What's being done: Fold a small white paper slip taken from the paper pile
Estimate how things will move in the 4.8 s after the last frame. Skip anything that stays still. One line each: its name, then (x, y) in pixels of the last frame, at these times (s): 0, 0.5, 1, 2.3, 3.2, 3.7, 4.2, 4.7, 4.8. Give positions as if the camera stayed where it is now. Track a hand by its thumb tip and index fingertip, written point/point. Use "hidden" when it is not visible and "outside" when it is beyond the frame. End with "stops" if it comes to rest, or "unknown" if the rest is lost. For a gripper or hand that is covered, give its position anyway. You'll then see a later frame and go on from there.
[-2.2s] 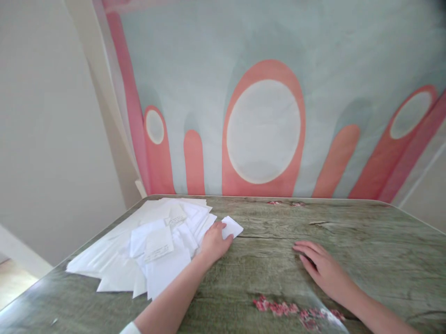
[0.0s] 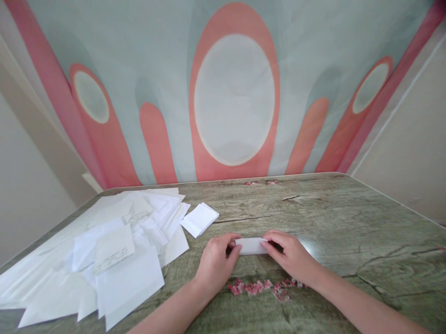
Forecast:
small white paper slip: (251, 246) (250, 244) (250, 243) (252, 248) (255, 255) (256, 261) (255, 260) (254, 252) (254, 251)
left hand: (238, 246)/(241, 239) (279, 301)/(263, 250) (275, 295)/(260, 254) (251, 273)/(256, 256) (244, 261)/(252, 246) (240, 263)/(249, 268) (241, 272)/(253, 266) (246, 260)/(251, 267) (245, 259)/(251, 263)
right hand: (263, 243)/(262, 248) (261, 242)/(261, 247) (263, 245)/(258, 235) (263, 253)/(266, 248) (265, 264)/(265, 255) (272, 253)/(259, 252) (272, 260)/(259, 268) (265, 254)/(264, 262) (265, 252)/(266, 260)

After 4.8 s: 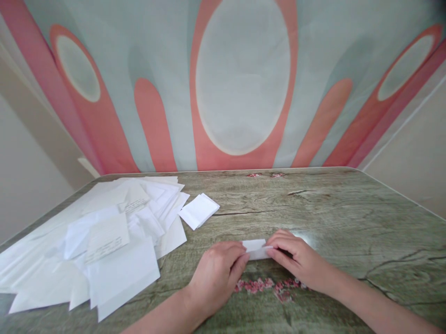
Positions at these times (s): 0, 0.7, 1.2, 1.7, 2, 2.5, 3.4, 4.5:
left hand: (246, 257)/(253, 260) (245, 254)/(249, 245) (280, 307)/(266, 253) (280, 315)/(262, 258) stops
right hand: (268, 251)/(269, 258) (264, 242)/(267, 249) (263, 243)/(267, 249) (265, 244)/(266, 249) (265, 243)/(266, 248) (266, 244)/(260, 242) (267, 245)/(258, 245) (264, 250)/(258, 240)

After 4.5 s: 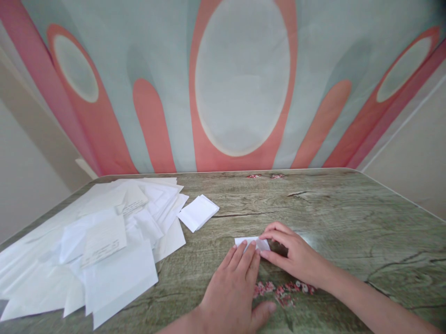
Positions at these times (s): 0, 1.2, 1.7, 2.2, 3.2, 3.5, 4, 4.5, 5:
small white paper slip: (252, 244) (249, 230) (247, 229) (247, 230) (248, 233) stops
left hand: (276, 309)/(264, 254) (266, 276)/(256, 237) (266, 276)/(257, 237) (267, 274)/(254, 239) (262, 273)/(246, 241) (255, 267)/(241, 243) (251, 263)/(238, 242) (246, 251)/(250, 233) (246, 252)/(251, 240)
right hand: (264, 252)/(259, 242) (268, 238)/(258, 226) (265, 245)/(253, 236) (262, 249)/(253, 240) (261, 249)/(259, 243) (264, 246)/(262, 242) (268, 243)/(263, 243) (267, 241)/(266, 247) (265, 243)/(259, 224)

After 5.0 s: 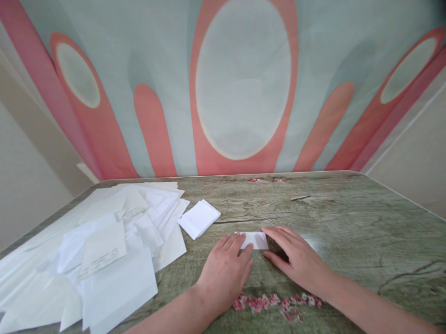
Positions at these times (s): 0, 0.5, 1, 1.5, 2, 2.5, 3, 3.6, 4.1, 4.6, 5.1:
small white paper slip: (254, 240) (255, 241) (259, 243) (255, 248) (255, 250) (254, 249) (254, 247) (253, 247) (252, 246) stops
left hand: (249, 262)/(254, 249) (248, 262)/(250, 242) (246, 260)/(251, 231) (239, 260)/(249, 264) (237, 258)/(248, 260) (244, 260)/(253, 261) (253, 260)/(257, 266) (247, 252)/(249, 256) (251, 271)/(256, 244) (240, 255)/(251, 245) (241, 258)/(252, 245)
right hand: (268, 252)/(262, 231) (269, 253)/(261, 240) (270, 253)/(262, 241) (268, 266)/(258, 266) (270, 261)/(259, 261) (267, 267)/(259, 265) (268, 259)/(264, 264) (262, 244)/(265, 255) (257, 241)/(263, 249) (258, 239)/(264, 246) (257, 237)/(263, 245)

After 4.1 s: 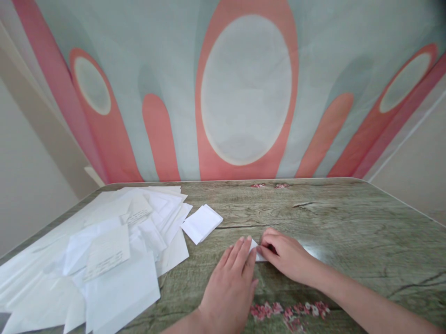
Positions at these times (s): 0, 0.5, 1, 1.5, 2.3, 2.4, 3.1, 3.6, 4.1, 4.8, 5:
left hand: (254, 277)/(259, 249) (243, 260)/(254, 250) (244, 264)/(255, 251) (245, 260)/(256, 249) (240, 259)/(251, 250) (239, 259)/(251, 250) (237, 260)/(248, 246) (241, 263)/(251, 250) stops
right hand: (260, 247)/(266, 255) (261, 245)/(267, 253) (260, 243)/(266, 251) (260, 242)/(265, 250) (263, 249)/(260, 244) (263, 250)/(260, 245) (262, 250)/(260, 244) (262, 250)/(259, 246) (262, 257)/(252, 244) (265, 249)/(253, 246) (264, 251)/(253, 251)

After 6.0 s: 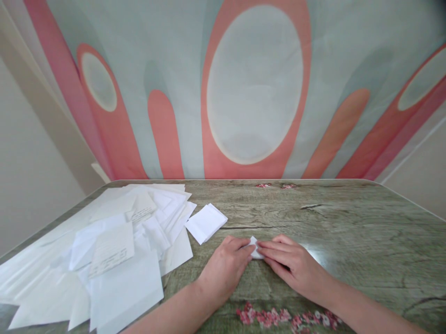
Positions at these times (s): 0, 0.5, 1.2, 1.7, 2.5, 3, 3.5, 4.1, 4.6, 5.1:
left hand: (249, 256)/(260, 251) (250, 256)/(261, 249) (249, 254)/(258, 247) (249, 255)/(257, 250) (247, 253)/(255, 244) (248, 254)/(255, 243) (248, 255)/(256, 249) stops

